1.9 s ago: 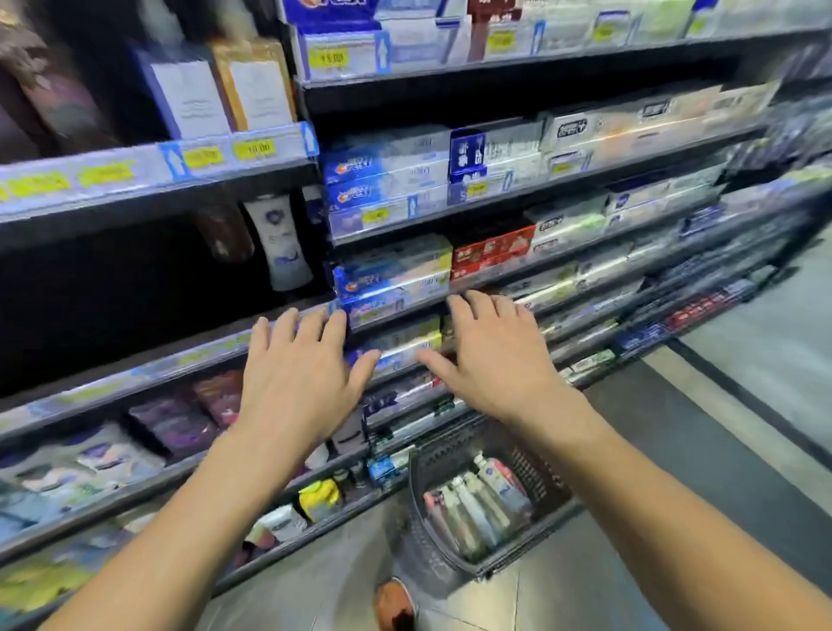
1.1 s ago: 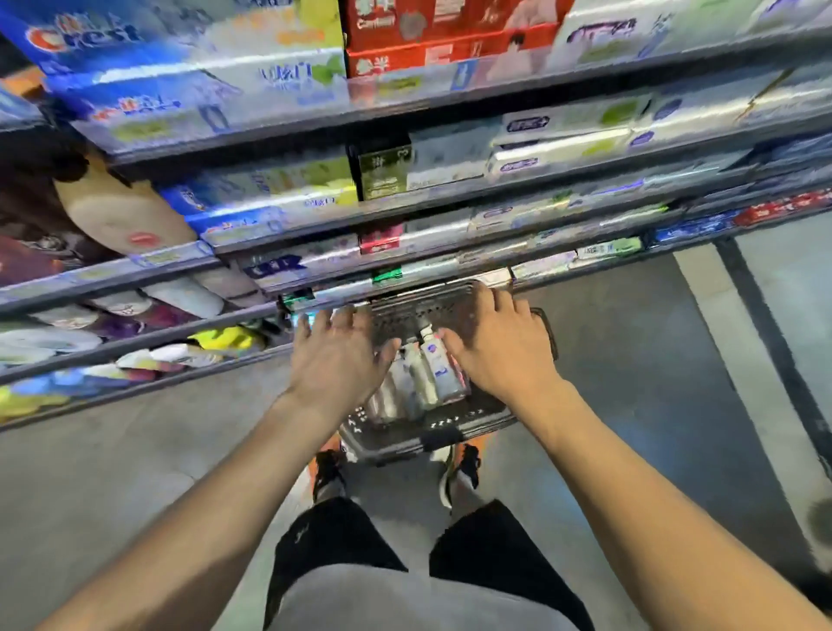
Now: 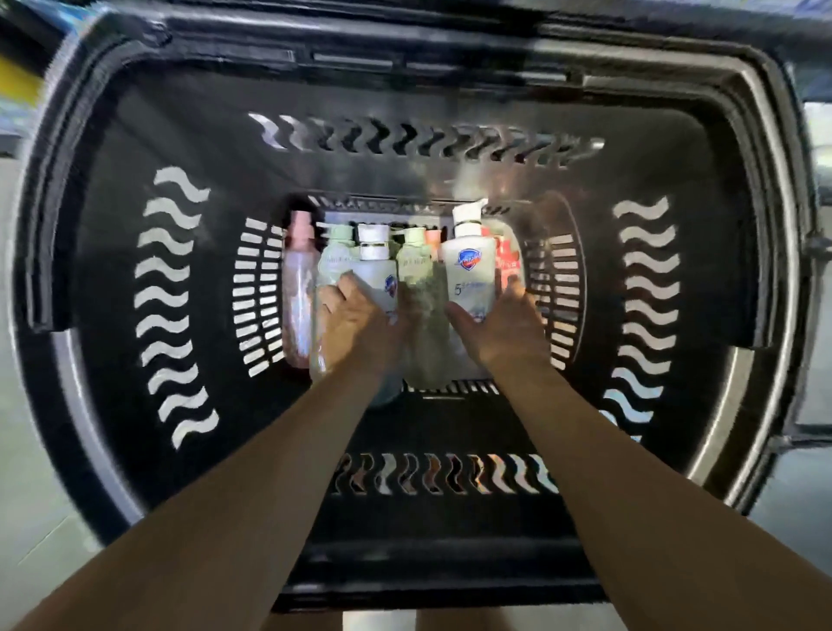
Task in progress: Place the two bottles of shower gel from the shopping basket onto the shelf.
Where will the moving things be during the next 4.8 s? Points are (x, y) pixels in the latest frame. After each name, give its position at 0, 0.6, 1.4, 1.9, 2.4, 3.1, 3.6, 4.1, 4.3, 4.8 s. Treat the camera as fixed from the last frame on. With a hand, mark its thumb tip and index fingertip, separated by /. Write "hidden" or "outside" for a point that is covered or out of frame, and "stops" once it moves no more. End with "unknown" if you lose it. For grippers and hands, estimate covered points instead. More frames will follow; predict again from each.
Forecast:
white Safeguard pump bottle: (376, 306) (395, 313) hidden hidden hidden hidden hidden hidden hidden hidden
left hand: (409, 289)/(349, 287) (428, 316)/(384, 292) unknown
right hand: (437, 297)/(497, 287) (441, 318)/(500, 294) unknown

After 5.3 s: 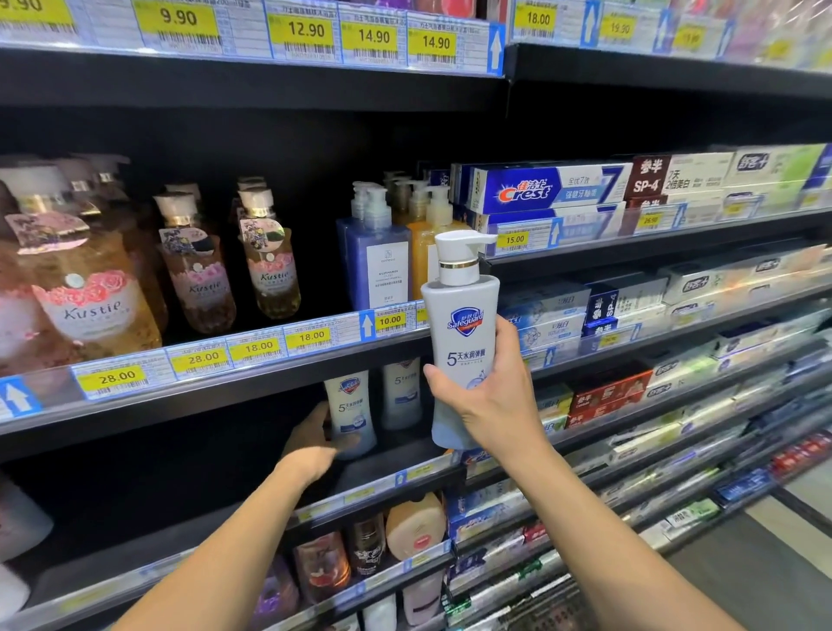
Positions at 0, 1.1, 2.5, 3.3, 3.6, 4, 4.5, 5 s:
white Safeguard pump bottle: (462, 349) (411, 406) stops
left hand: (362, 442)/(340, 408) (344, 468)/(326, 471) (342, 470)/(327, 470) (452, 520)/(418, 487) (586, 547)/(535, 535) (635, 577)/(587, 561) outside/(578, 625) outside
right hand: (425, 372)/(469, 318) (388, 439)/(411, 389) (398, 446)/(440, 400) (496, 523)/(529, 499) (615, 547)/(631, 526) (664, 581)/(672, 555) (644, 628)/(650, 608) outside

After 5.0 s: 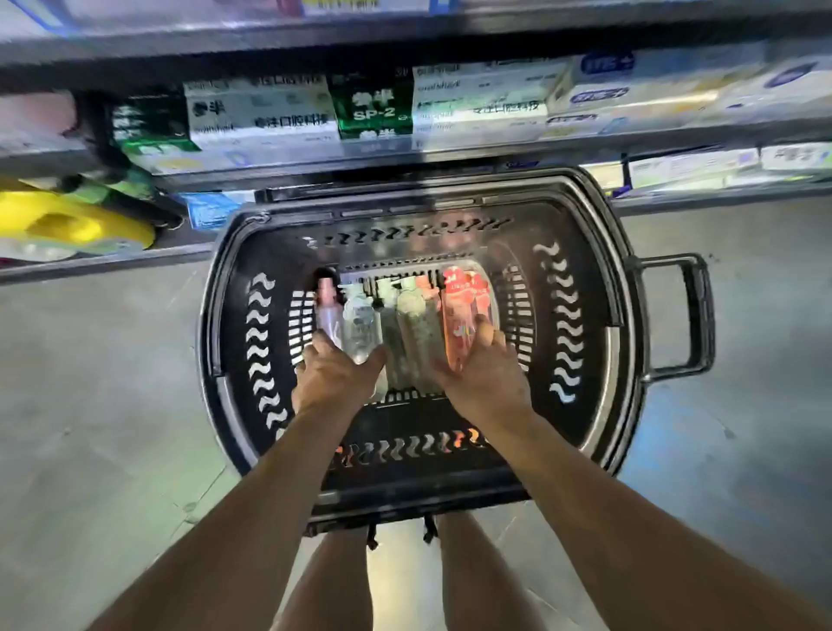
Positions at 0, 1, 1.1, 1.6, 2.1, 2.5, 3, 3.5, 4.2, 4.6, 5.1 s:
translucent green pump bottle: (361, 330) (364, 335) (361, 339) (333, 351) hidden hidden hidden hidden hidden hidden hidden
translucent green pump bottle: (419, 336) (424, 327) (427, 328) (441, 347) hidden hidden hidden hidden hidden hidden hidden
left hand: (383, 343)/(312, 333) (388, 330)/(340, 340) (389, 332)/(338, 343) (372, 369)/(317, 354) unknown
right hand: (427, 344)/(476, 315) (406, 346)/(455, 310) (397, 342)/(448, 314) (398, 379)/(463, 301) unknown

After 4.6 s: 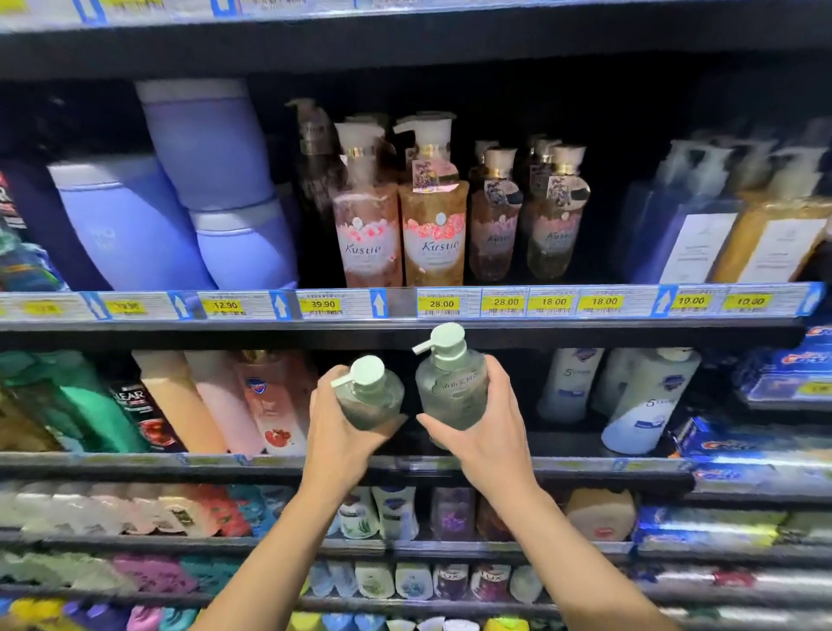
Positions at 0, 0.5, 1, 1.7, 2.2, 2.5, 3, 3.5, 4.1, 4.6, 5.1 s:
translucent green pump bottle: (368, 397) (382, 392) (387, 383) (386, 373) (395, 375) stops
translucent green pump bottle: (452, 386) (453, 397) (451, 395) (461, 396) (446, 386) (446, 388) (437, 382) (433, 381) (433, 369) stops
left hand: (406, 422)/(355, 370) (408, 406)/(364, 416) (401, 413)/(371, 431) (403, 386)/(362, 367) (386, 423)/(371, 433) (383, 424)/(372, 431) (381, 426)/(372, 429) (382, 426)/(373, 428) (494, 488)/(474, 466) outside/(764, 599) outside/(811, 610)
right hand: (420, 422)/(472, 355) (422, 424)/(477, 364) (422, 423)/(471, 365) (432, 425)/(478, 373) (413, 397)/(461, 379) (422, 423)/(460, 424) (426, 407)/(457, 382) (426, 406)/(466, 376) (529, 505)/(580, 484) outside outside

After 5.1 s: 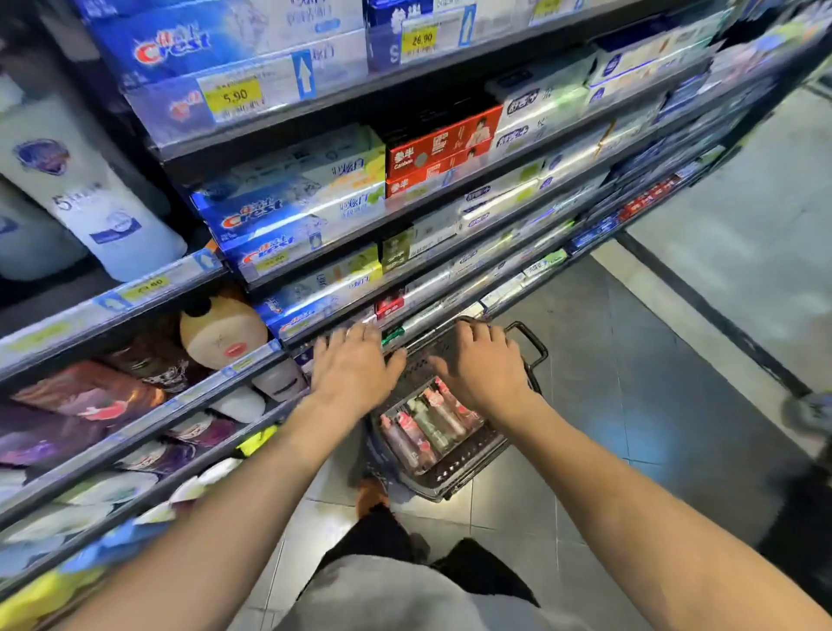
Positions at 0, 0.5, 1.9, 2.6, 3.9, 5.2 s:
translucent green pump bottle: (430, 424) (430, 424) (427, 415) (436, 408) (346, 331) hidden
pink LUX pump bottle: (458, 405) (458, 405) (456, 401) (463, 395) (388, 246) hidden
left hand: (404, 346)/(375, 327) (447, 355)/(418, 356) (440, 414)/(418, 425) (440, 404)/(433, 408) (360, 305)/(289, 307) unknown
right hand: (430, 354)/(464, 324) (461, 358)/(479, 343) (449, 406)/(463, 387) (456, 400)/(464, 388) (408, 288)/(392, 202) unknown

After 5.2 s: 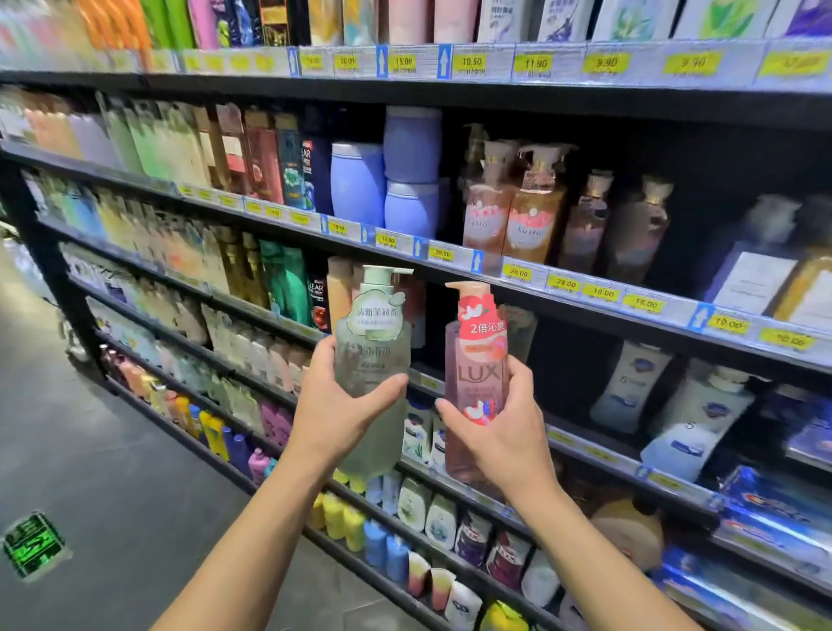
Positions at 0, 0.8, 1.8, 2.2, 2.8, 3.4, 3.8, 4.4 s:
translucent green pump bottle: (373, 375) (422, 313) (455, 332) (458, 333) stops
pink LUX pump bottle: (476, 384) (502, 344) (521, 353) (526, 354) (521, 351) (497, 352) (502, 363) (498, 353)
left hand: (404, 376)/(371, 337) (433, 347)/(427, 297) (466, 350)/(453, 320) (461, 359)/(439, 360) (455, 366)/(435, 363) (445, 363)/(436, 372) (444, 368)/(433, 379) (444, 371)/(430, 381)
right hand: (437, 402)/(492, 352) (466, 355)/(514, 332) (486, 360)/(537, 339) (492, 360)/(543, 340) (486, 357)/(533, 338) (466, 361)/(499, 358) (472, 379)/(514, 372) (488, 369)/(502, 380)

